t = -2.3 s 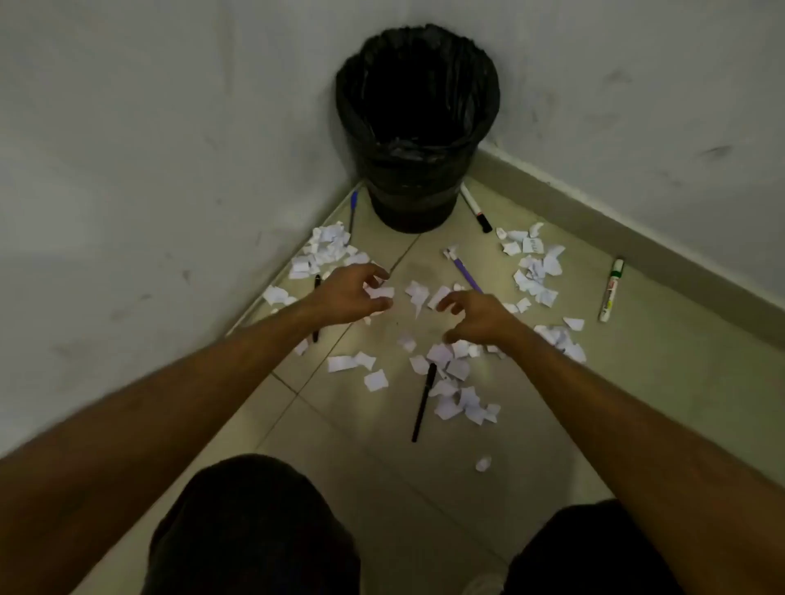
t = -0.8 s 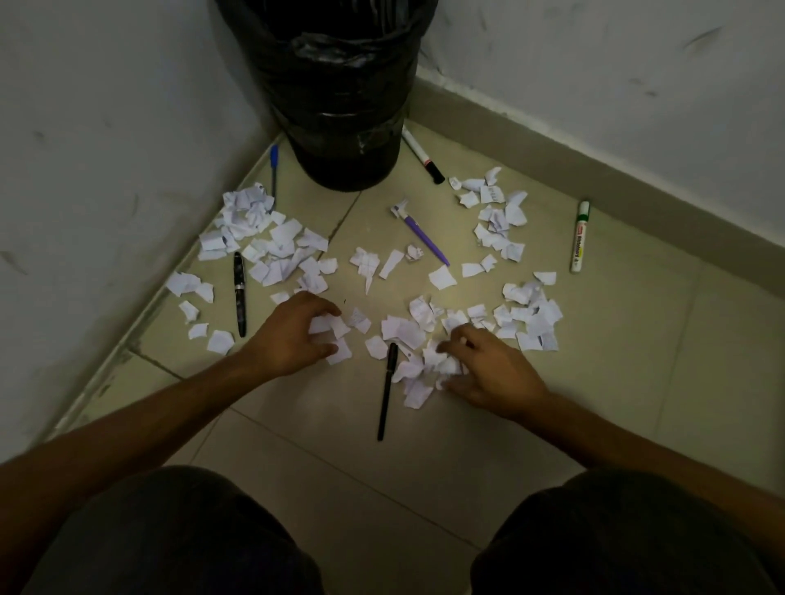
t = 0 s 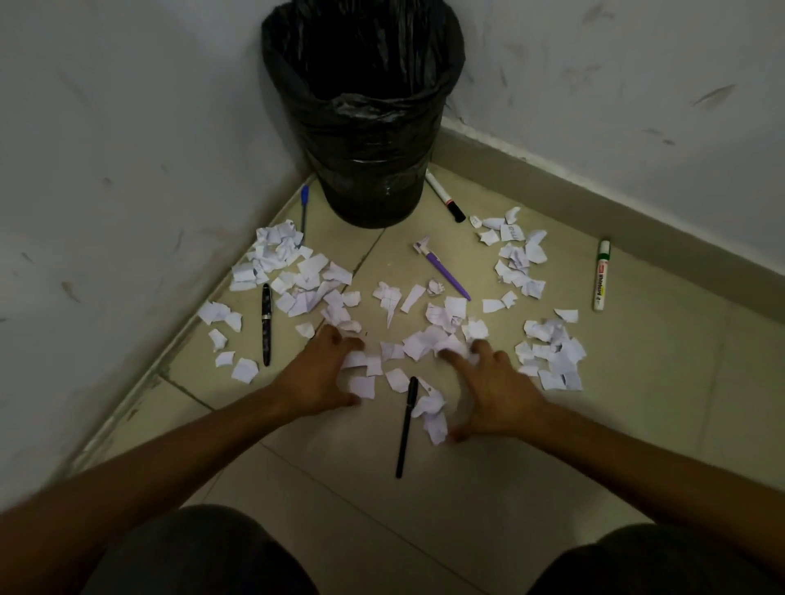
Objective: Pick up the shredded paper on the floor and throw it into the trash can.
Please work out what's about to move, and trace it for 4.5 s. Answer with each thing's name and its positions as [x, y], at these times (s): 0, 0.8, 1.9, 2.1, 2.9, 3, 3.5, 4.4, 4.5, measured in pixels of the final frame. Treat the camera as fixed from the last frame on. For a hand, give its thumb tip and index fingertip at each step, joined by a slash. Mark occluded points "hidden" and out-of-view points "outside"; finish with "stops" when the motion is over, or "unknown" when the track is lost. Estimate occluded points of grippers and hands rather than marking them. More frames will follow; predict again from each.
bunch of white paper scraps: [423, 347] [404, 343] [400, 340] [405, 324] outside outside hidden hidden hidden
bunch of white paper scraps: hidden hidden hidden [364, 336] [364, 336] [364, 336] [364, 336] [354, 367] [343, 364]
left hand: [364, 400]/[365, 343] [382, 385]/[384, 324] [392, 349]/[393, 339] [381, 332]/[378, 339] [355, 2]/[350, 11] [358, 23]/[352, 23] [330, 51]/outside [264, 383]/[264, 364] [287, 390]/[284, 375]
right hand: [444, 440]/[439, 350] [430, 357]/[427, 307] [416, 344]/[413, 333] [425, 328]/[418, 316] outside outside [403, 50]/outside [371, 370]/[359, 334] [359, 366]/[348, 335]

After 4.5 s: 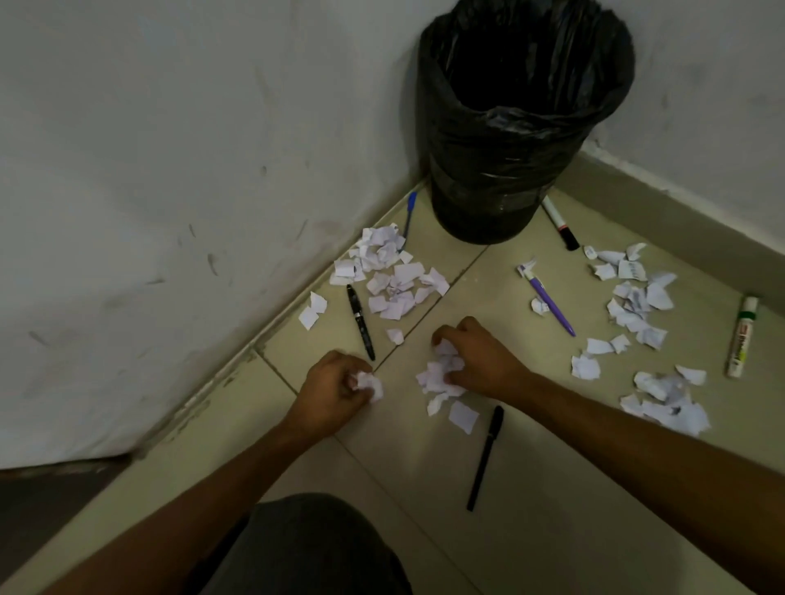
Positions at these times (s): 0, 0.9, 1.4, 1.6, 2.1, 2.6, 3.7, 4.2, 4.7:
bunch of white paper scraps: [443, 380] [434, 390] [432, 384] [433, 388] [440, 383] [452, 366] outside hidden hidden
left hand: [373, 392]/[372, 377] [362, 379]/[361, 358] [429, 400]/[420, 368] [406, 368]/[400, 330] [429, 422]/[422, 339] [441, 360]/[433, 364] [526, 33]/[512, 8] [478, 133]/[478, 127] [449, 363]/[459, 342]
right hand: [446, 383]/[438, 348] [453, 408]/[434, 367] [432, 406]/[430, 341] [445, 411]/[442, 339] [448, 425]/[441, 339] [452, 369]/[456, 371] [541, 54]/[545, 30] [546, 156]/[558, 155] [477, 336]/[468, 323]

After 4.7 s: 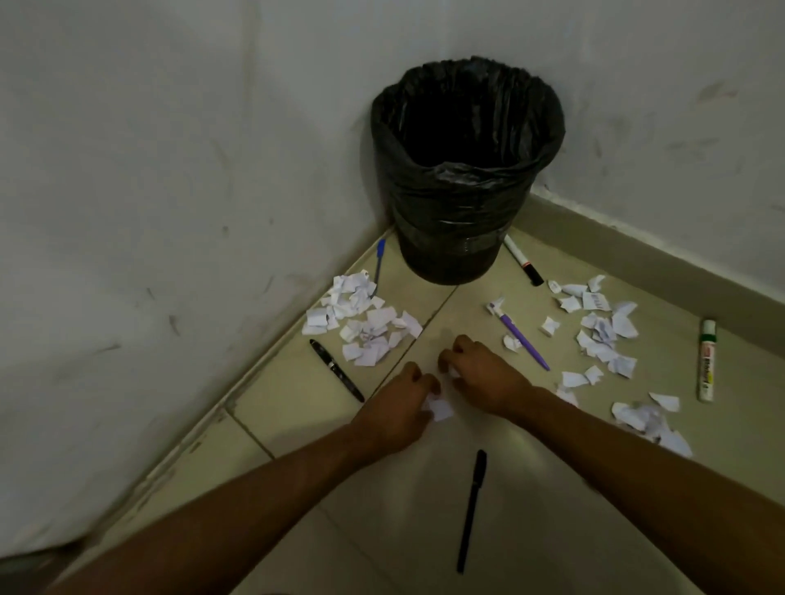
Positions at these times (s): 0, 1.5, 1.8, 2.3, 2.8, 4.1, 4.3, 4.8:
bunch of white paper scraps: [362, 319] [395, 358] [400, 360] [408, 366] [416, 374] [444, 386] [451, 373] [497, 202]
black pen with silver trim: [336, 369] [354, 388] [350, 403] [346, 388] stops
left hand: [425, 408]/[433, 384] [355, 347]/[349, 325] [366, 362]/[361, 348] [383, 336]/[372, 328] [404, 334]/[402, 304] [439, 415]/[435, 376] [435, 389]/[435, 370] [465, 208]/[454, 195]
right hand: [451, 377]/[442, 364] [460, 403]/[451, 366] [462, 404]/[452, 367] [464, 406]/[454, 367] [463, 404]/[456, 369] [442, 393]/[444, 385] [452, 383]/[454, 378] [495, 230]/[504, 208]

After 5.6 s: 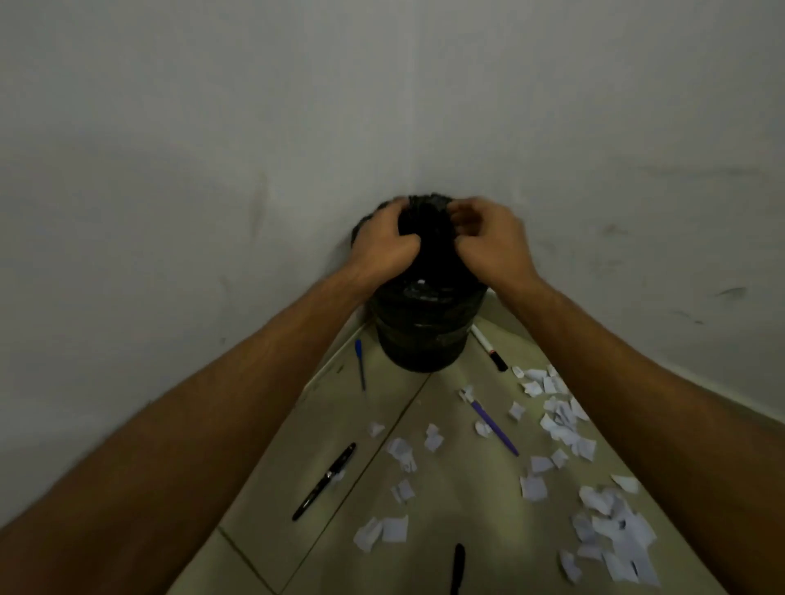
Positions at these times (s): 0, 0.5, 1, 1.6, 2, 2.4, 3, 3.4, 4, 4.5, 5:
bunch of white paper scraps: [400, 478] [402, 475] [398, 500] [399, 511] [408, 454] [432, 242] hidden hidden hidden hidden hidden
bunch of white paper scraps: [583, 466] [583, 466] [583, 466] [583, 466] [583, 466] [583, 466] [583, 466] [583, 466] [583, 466] [588, 486] [576, 497]
black pen with silver trim: [324, 481] [324, 481] [324, 481] [324, 481] [324, 481] [324, 481] [324, 481] [340, 466] [354, 473] stops
left hand: [410, 239]/[413, 212] [384, 467]/[391, 425] [385, 547]/[380, 483] [406, 529]/[394, 498] [410, 447]/[406, 444] [441, 245]/[436, 230] [414, 287]/[414, 265] [334, 495]/[339, 470] [367, 498]/[368, 499] [433, 520]/[432, 499] [472, 471]/[474, 429]
right hand: [463, 244]/[449, 215] [431, 445]/[422, 414] [415, 496]/[404, 471] [395, 524]/[403, 499] [411, 436]/[405, 432] [440, 235]/[435, 227] [456, 276]/[449, 256] [440, 480]/[429, 459] [493, 531]/[481, 516] [572, 553]/[589, 506] [523, 498]/[519, 459]

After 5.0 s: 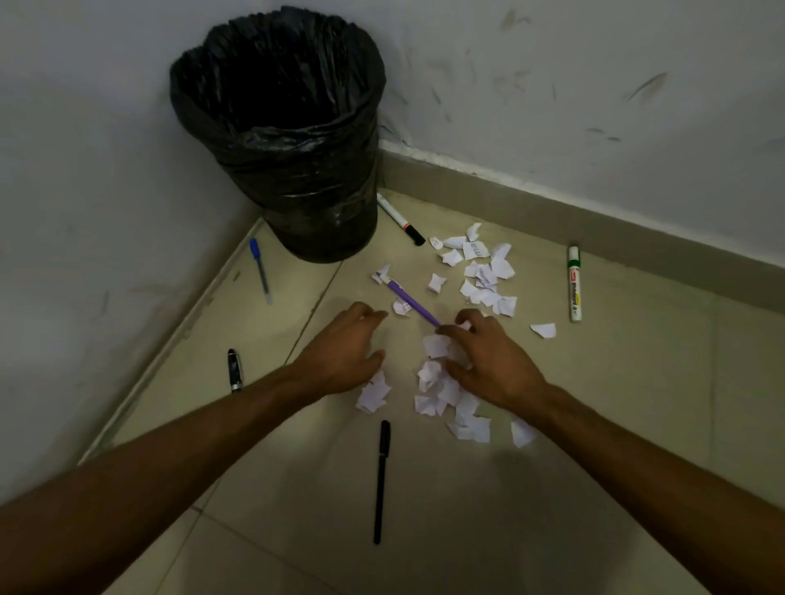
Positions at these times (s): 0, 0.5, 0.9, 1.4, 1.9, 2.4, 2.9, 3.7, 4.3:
bunch of white paper scraps: [466, 343] [467, 350] [471, 349] [471, 359] [467, 367] [471, 374] [463, 389] [465, 399] [464, 372]
left hand: [388, 350]/[388, 308] [392, 323]/[387, 284] [386, 312]/[382, 275] [370, 358]/[372, 334] [360, 351]/[362, 332] [367, 356]/[376, 322] [384, 359]/[390, 305] [430, 409]/[425, 333] [467, 385]/[464, 345]
right hand: [442, 363]/[437, 327] [438, 402]/[425, 365] [434, 402]/[426, 366] [444, 337]/[437, 317] [449, 301]/[443, 288] [476, 300]/[475, 289] [450, 322]/[436, 303] [501, 433]/[511, 347] [463, 384]/[460, 371]

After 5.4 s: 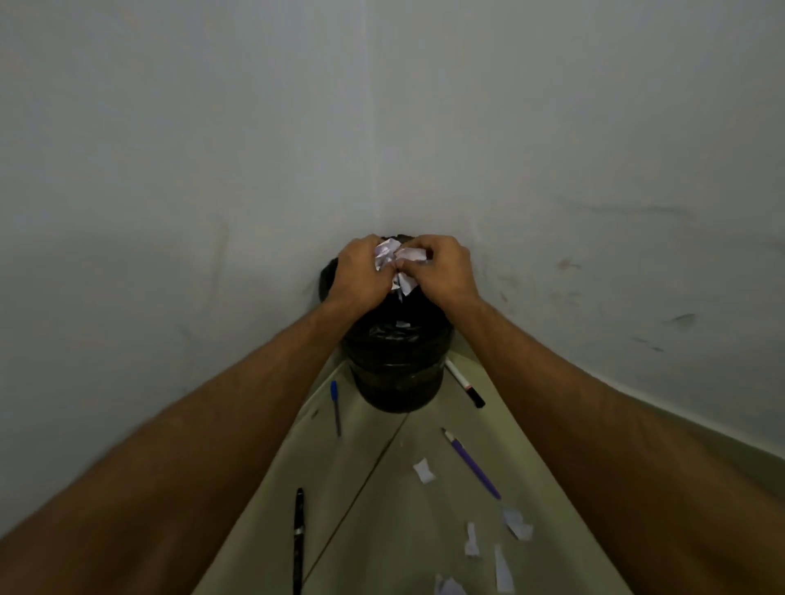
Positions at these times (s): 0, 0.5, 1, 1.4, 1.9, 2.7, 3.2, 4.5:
bunch of white paper scraps: [485, 546] [485, 546] [485, 546] [505, 592] [524, 594] [520, 573] [511, 561] [400, 297]
left hand: [393, 260]/[384, 262] [388, 297]/[390, 283] [439, 513]/[440, 454] [466, 576]/[471, 533] [486, 589]/[482, 551] outside/[497, 526] [491, 551]/[479, 534] [389, 302]/[377, 289]
right hand: [399, 261]/[399, 253] [417, 305]/[412, 265] outside/[538, 535] [529, 587]/[517, 541] outside/[514, 569] outside/[505, 523] [486, 565]/[496, 532] [405, 288]/[405, 276]

